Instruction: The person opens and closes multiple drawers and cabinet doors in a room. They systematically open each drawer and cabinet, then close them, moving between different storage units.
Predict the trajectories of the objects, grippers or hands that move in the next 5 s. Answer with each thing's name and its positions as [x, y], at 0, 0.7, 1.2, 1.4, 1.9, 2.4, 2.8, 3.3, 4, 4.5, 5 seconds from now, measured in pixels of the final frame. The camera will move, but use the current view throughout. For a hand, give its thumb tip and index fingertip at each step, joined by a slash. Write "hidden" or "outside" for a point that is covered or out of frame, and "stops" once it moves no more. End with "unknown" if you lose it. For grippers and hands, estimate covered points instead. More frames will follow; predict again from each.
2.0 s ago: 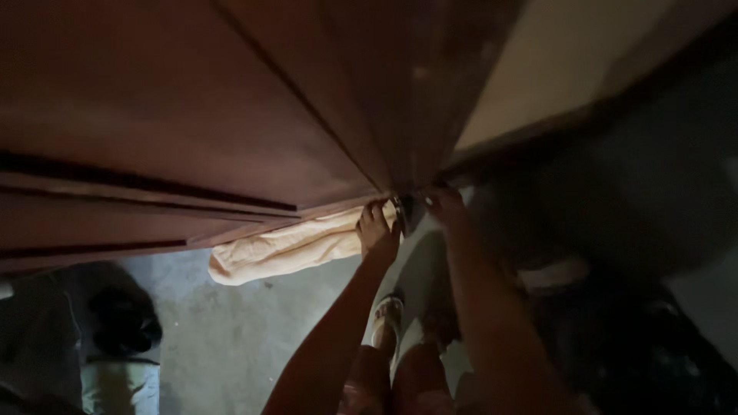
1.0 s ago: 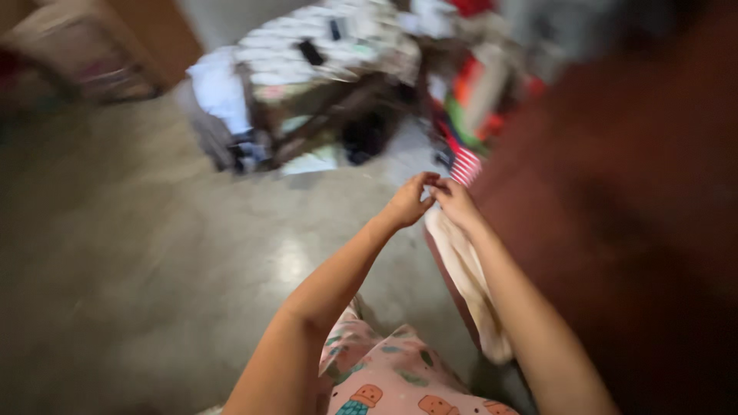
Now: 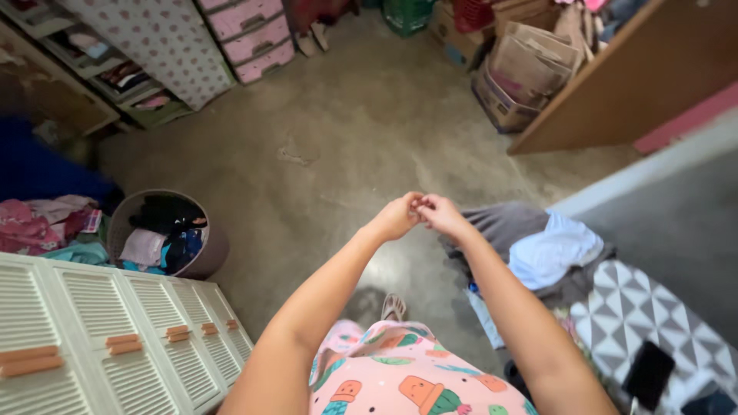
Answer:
left hand: [421, 217]/[422, 198] [486, 72]/[487, 67] [639, 48]/[652, 42] [697, 41]/[706, 37] outside outside outside outside outside outside outside
right hand: [417, 205]/[415, 206] [480, 88]/[476, 88] [632, 65]/[626, 70] [688, 59]/[681, 59] outside outside outside outside outside outside outside

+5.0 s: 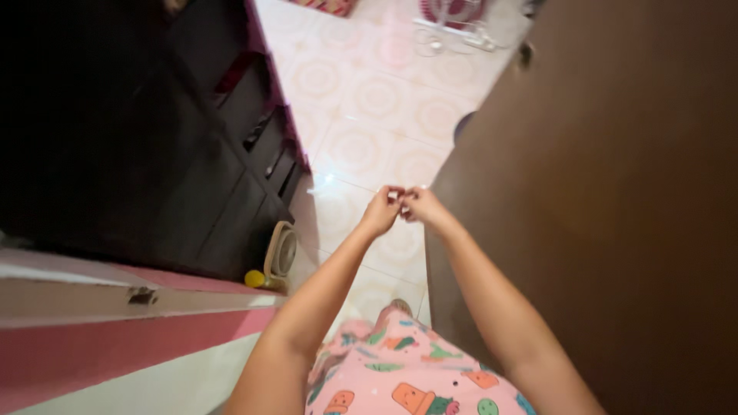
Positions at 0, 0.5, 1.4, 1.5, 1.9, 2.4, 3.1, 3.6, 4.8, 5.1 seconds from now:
left hand: [402, 198]/[400, 191] [370, 59]/[367, 54] outside outside outside outside outside outside outside outside
right hand: [401, 198]/[401, 196] [369, 52]/[367, 58] outside outside outside outside outside outside outside outside

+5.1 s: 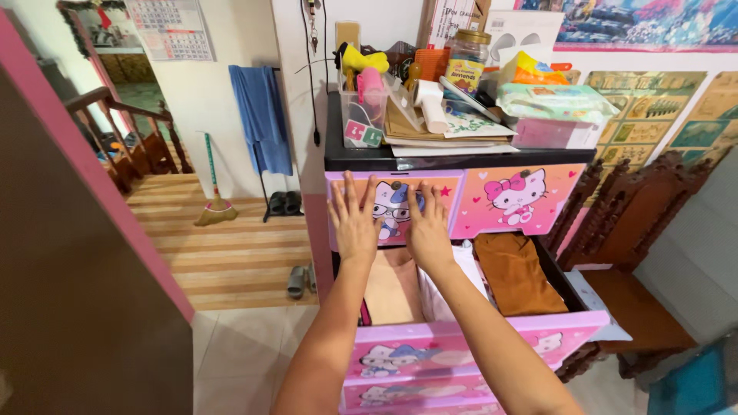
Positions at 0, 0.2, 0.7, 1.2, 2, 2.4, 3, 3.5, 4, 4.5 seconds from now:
wide pink drawer of beige, white and brown clothes: [461, 337] [461, 337] [461, 337] [470, 344] [445, 284] [437, 275] stops
wide pink drawer of red and white clothes: [444, 390] [444, 390] [444, 390] [444, 390] [444, 390] [444, 390] [444, 390] [449, 380] [437, 323] [430, 299]
left hand: [383, 219]/[374, 175] [381, 211]/[371, 172] [402, 248]/[381, 210] [455, 369]/[449, 356] [433, 287]/[428, 271] [418, 260]/[418, 244] [437, 350]/[432, 328] [429, 385]/[419, 392] [414, 321]/[417, 323] [414, 295]/[413, 292]
right hand: [416, 228]/[414, 186] [406, 221]/[409, 181] [421, 259]/[427, 227] [497, 360]/[506, 364] [468, 274]/[476, 272] [456, 255]/[465, 248] [465, 349]/[461, 344] [482, 379]/[476, 382] [459, 316]/[453, 314] [447, 287]/[444, 282]

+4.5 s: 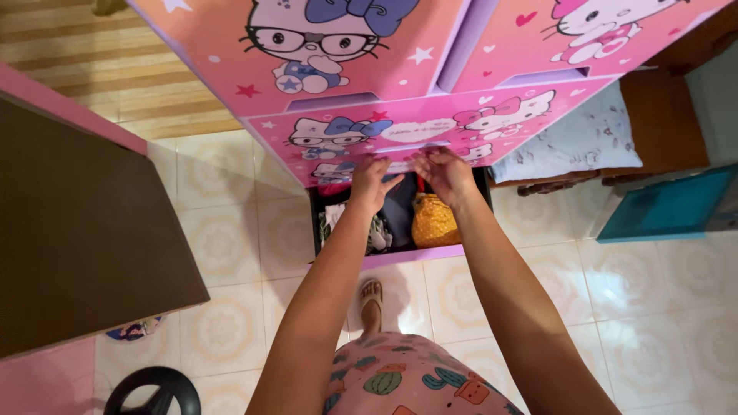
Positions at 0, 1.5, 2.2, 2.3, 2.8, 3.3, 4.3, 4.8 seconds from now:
wide pink drawer of yellow and dark clothes: [401, 239] [400, 194] [396, 178] [396, 178] hidden hidden hidden hidden
wide pink drawer of printed jerseys: [402, 247] [402, 247] [402, 247] [402, 247] [405, 234] [410, 215] [393, 180] [390, 182]
wide pink drawer of black and floral clothes: [401, 265] [401, 265] [401, 265] [401, 265] [401, 265] [401, 265] [401, 265] [401, 246]
left hand: [385, 162]/[384, 155] [349, 202]/[356, 198] [354, 219]/[361, 221] [366, 231]/[366, 230] [386, 265]/[382, 273] [386, 252]/[380, 254] [383, 226]/[375, 217] [380, 270]/[376, 275]
right hand: [435, 155]/[430, 144] [423, 196]/[422, 184] [410, 211]/[406, 206] [407, 229]/[402, 227] [422, 248]/[419, 253] [411, 249]/[425, 240] [399, 217]/[410, 199] [403, 261]/[401, 266]

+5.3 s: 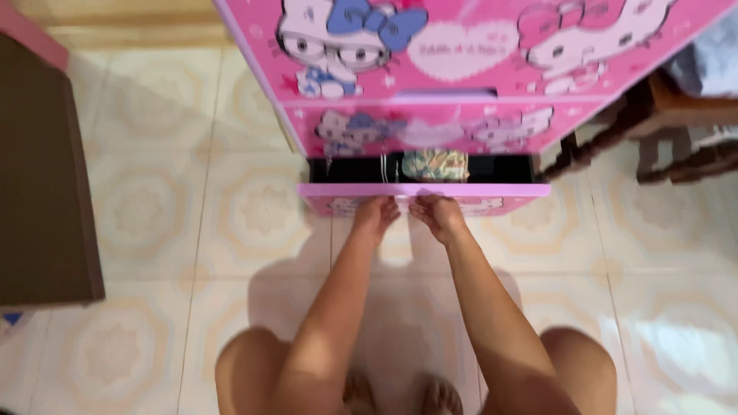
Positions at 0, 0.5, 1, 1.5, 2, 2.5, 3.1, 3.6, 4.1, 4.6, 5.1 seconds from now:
wide pink drawer of black and floral clothes: [423, 194] [418, 163] [396, 185] [396, 185] [396, 185] hidden hidden hidden hidden hidden hidden
left hand: [388, 193]/[392, 192] [399, 169]/[376, 156] [528, 226]/[500, 190] outside unknown
right hand: [427, 197]/[419, 197] [413, 170]/[433, 158] [547, 216]/[554, 197] outside unknown

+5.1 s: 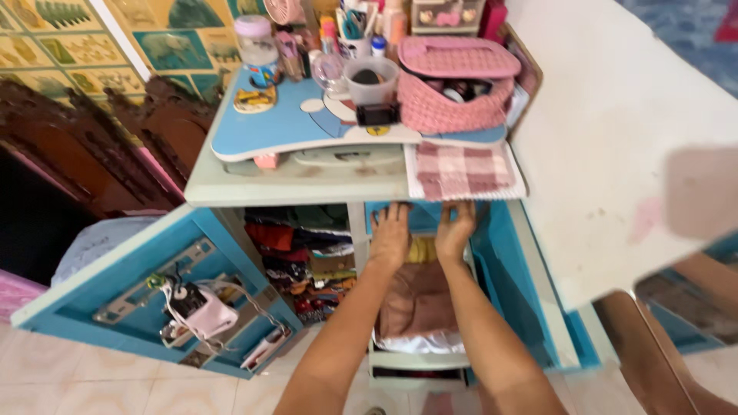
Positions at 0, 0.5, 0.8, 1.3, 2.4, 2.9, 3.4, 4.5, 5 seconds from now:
grey plastic drawer: [417, 317] [417, 317] [417, 317] [424, 326] [423, 293] [422, 267] [417, 254] [414, 247] [414, 247]
folded brown garment: [415, 300] [415, 300] [425, 295] [424, 297] [420, 247] [420, 247] hidden hidden hidden
left hand: [404, 233]/[407, 206] [391, 256]/[390, 237] [388, 333]/[387, 332] [404, 310]/[402, 298] [409, 304]/[393, 275] [395, 269]/[391, 246] [400, 250]/[405, 247] [400, 273]/[400, 264] [398, 358]/[384, 327]
right hand: [448, 208]/[447, 206] [429, 253]/[432, 242] [433, 323]/[445, 300] [458, 318]/[459, 302] [437, 287]/[451, 267] [444, 272]/[447, 253] [437, 242]/[439, 242] [431, 281]/[429, 275] [428, 356]/[438, 337]

